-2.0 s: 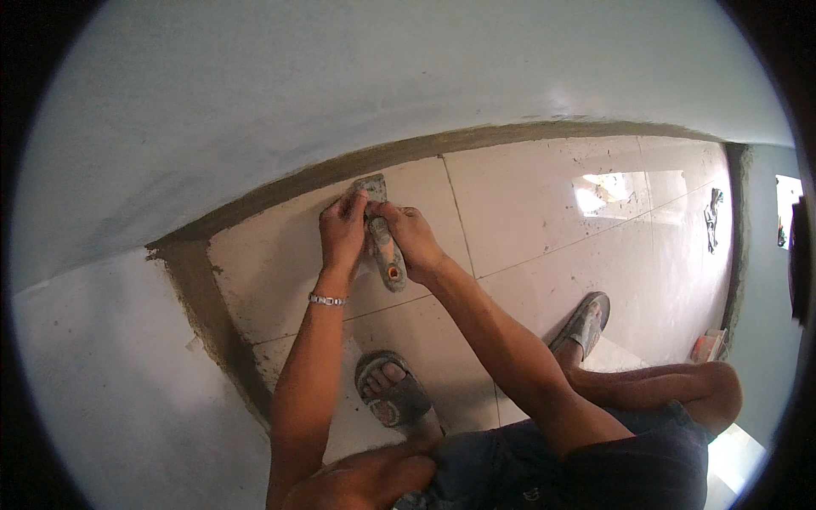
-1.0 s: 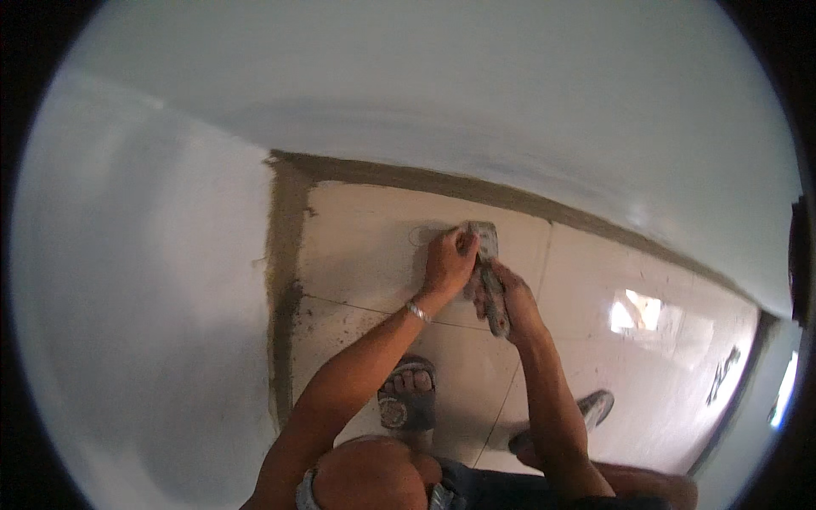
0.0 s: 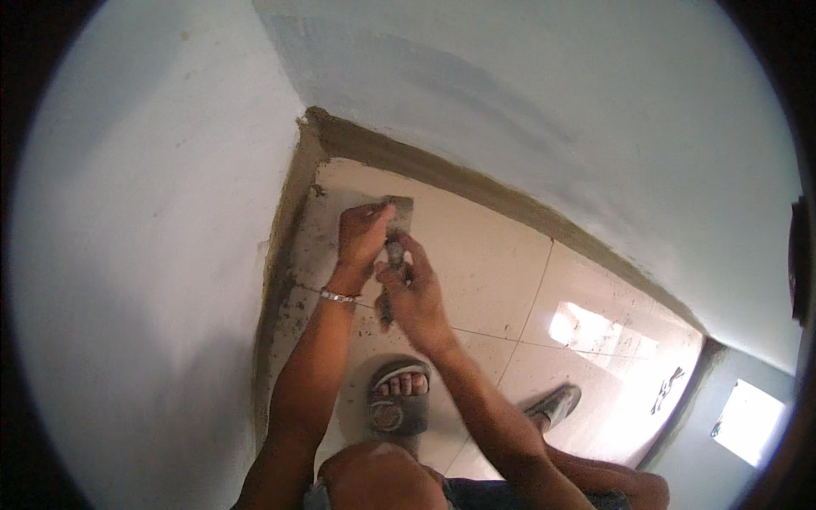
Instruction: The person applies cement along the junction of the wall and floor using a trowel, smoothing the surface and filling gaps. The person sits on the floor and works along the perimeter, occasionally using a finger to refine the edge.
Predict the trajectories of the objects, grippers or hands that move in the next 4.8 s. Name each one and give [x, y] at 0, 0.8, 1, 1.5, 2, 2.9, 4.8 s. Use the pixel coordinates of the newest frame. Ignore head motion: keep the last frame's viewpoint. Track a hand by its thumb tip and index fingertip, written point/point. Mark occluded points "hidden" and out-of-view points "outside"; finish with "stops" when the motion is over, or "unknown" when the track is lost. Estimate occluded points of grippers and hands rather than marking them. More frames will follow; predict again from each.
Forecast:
metal putty knife with cement-stained handle: [395, 251] [388, 226] [393, 226] [354, 217] [347, 213] [401, 228] [543, 289]
left hand: [392, 209]/[390, 223] [392, 182]/[387, 191] [393, 181]/[388, 196] [368, 173]/[362, 178] [353, 169]/[350, 173] [408, 185]/[399, 198] [452, 240]/[436, 207]
right hand: [384, 271]/[397, 241] [383, 227]/[390, 212] [387, 227]/[392, 212] [351, 214]/[362, 199] [339, 208]/[352, 192] [405, 225]/[410, 212] [546, 304]/[547, 278]

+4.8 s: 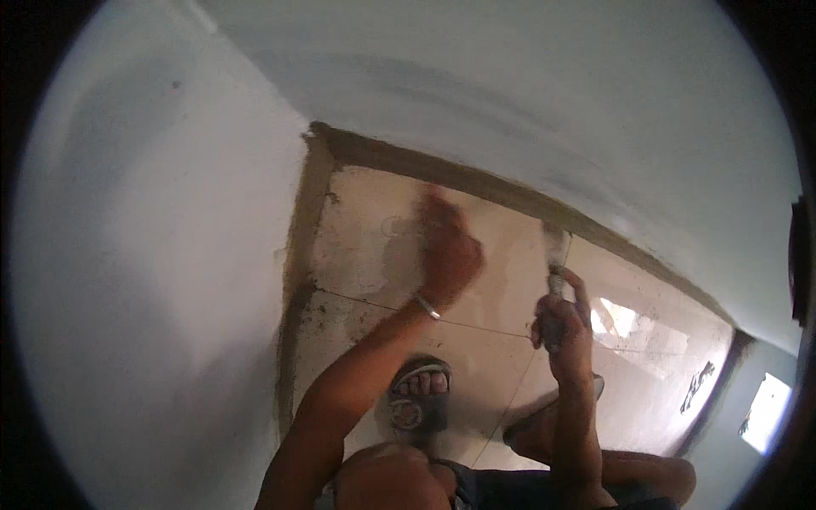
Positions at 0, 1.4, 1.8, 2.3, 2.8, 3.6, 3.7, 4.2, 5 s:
metal putty knife with cement-stained handle: [555, 283] [376, 187] [377, 188] [395, 203] [492, 272] [332, 260] [326, 265] [327, 233] [326, 218]
left hand: [465, 238]/[447, 207] [344, 196]/[349, 190] [349, 193]/[357, 190] [363, 205]/[367, 206] [370, 189]/[354, 182] [338, 357]/[330, 346] [350, 368]/[337, 355] stops
right hand: [557, 299]/[559, 272] [386, 197]/[391, 193] [400, 196]/[399, 194] [407, 221]/[402, 202] [505, 291]/[513, 281] [320, 272]/[317, 273] [315, 267]/[312, 268] [317, 236]/[318, 233] [316, 222]/[317, 220]

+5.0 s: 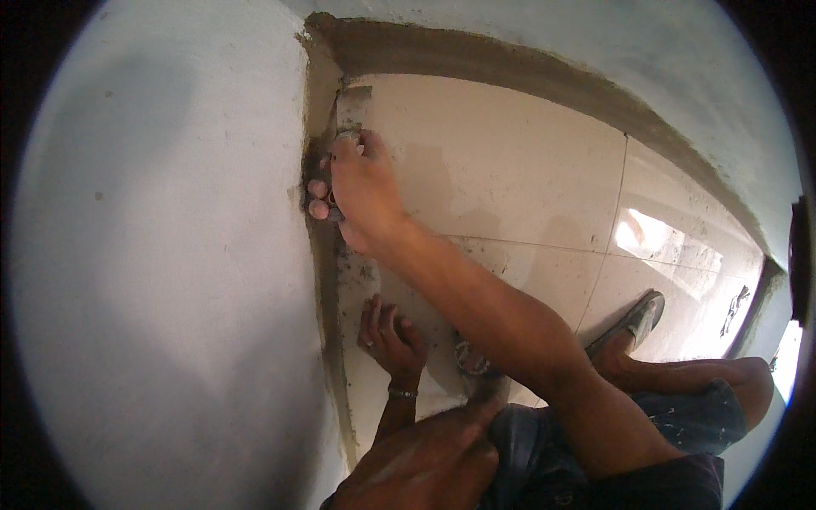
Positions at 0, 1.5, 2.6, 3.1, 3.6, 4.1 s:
metal putty knife with cement-stained handle: [348, 143] [346, 146] [437, 89] [398, 88] [402, 83] [526, 143]
left hand: [405, 318]/[391, 305] [403, 318]/[390, 305] [401, 317]/[389, 304] [403, 318]/[388, 305] [402, 317]/[389, 305] [401, 138]/[379, 121]
right hand: [336, 149]/[337, 148] [337, 141]/[337, 140] [469, 107]/[428, 87] [447, 103]/[402, 87] [437, 101]/[401, 89] [539, 158]/[535, 144]

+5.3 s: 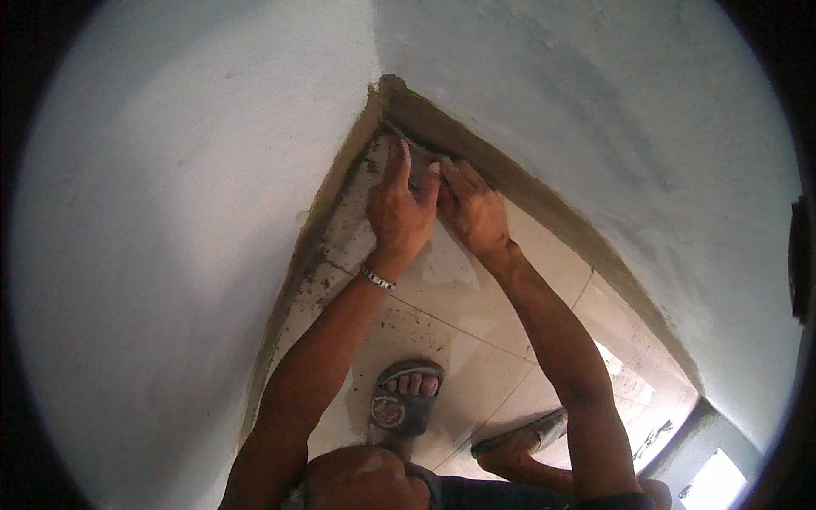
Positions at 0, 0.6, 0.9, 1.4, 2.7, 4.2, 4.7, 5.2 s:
metal putty knife with cement-stained handle: [432, 167] [434, 169] [432, 183] [427, 173] [488, 273] [415, 158] [509, 291] [502, 292]
left hand: [435, 168]/[401, 140] [433, 179]/[407, 146] [430, 184]/[401, 154] [431, 181]/[405, 150] [422, 180]/[411, 163] [353, 372]/[346, 355] [366, 287]/[359, 270] [388, 226]/[364, 192]
right hand: [441, 188]/[440, 159] [436, 191]/[439, 162] [433, 196]/[433, 168] [432, 194]/[436, 167] [487, 298]/[497, 281] [407, 187]/[399, 155] [574, 293]/[572, 279] [530, 335]/[537, 312]

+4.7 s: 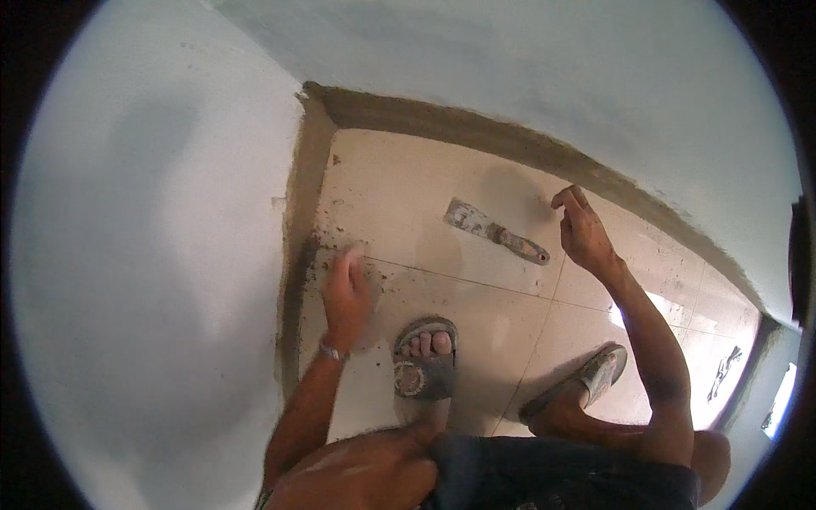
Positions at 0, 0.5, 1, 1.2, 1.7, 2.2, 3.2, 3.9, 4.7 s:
metal putty knife with cement-stained handle: [496, 233] [489, 237] [458, 210] [393, 201] [372, 166] [368, 165] [359, 195] [367, 177] [378, 331]
left hand: [359, 264]/[351, 251] [363, 206]/[336, 185] [366, 198]/[354, 173] [368, 219]/[367, 208] [339, 178]/[348, 174] [333, 173]/[344, 171] [332, 200]/[340, 195] [332, 179]/[343, 179] [353, 292]/[366, 294]
right hand: [562, 215]/[553, 201] [529, 269]/[526, 242] [473, 237]/[463, 208] [404, 217]/[396, 198] [370, 168]/[372, 163] [369, 159]/[374, 156] [359, 196]/[359, 191] [365, 180]/[358, 168] [339, 174]/[341, 149]

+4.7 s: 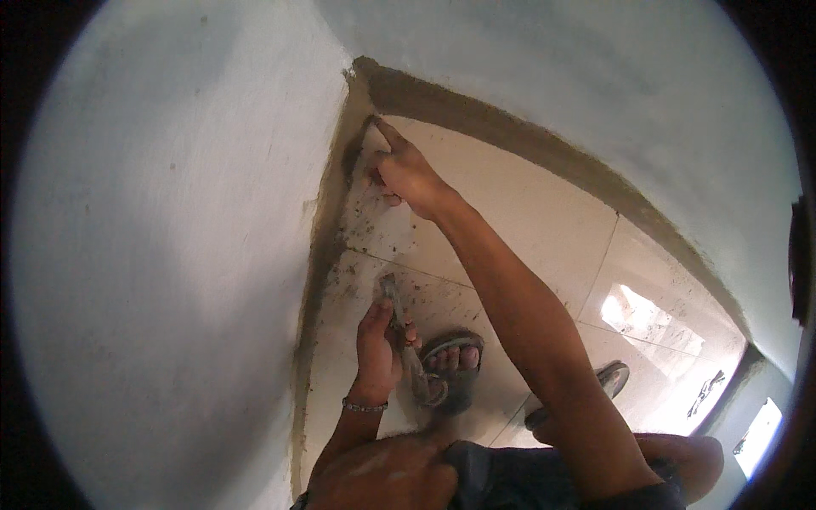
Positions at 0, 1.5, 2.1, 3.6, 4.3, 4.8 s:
metal putty knife with cement-stained handle: [403, 339] [424, 212] [442, 149] [535, 202] [583, 235] [468, 211]
left hand: [382, 301]/[395, 303] [399, 190]/[408, 178] [409, 146]/[419, 147] [413, 149]/[390, 138] [444, 205]/[427, 176] [406, 267]/[395, 243]
right hand: [375, 167]/[375, 135] [457, 234]/[452, 200] [472, 177]/[464, 143] [563, 225]/[564, 198] [621, 257]/[611, 234] [464, 199]/[477, 191]

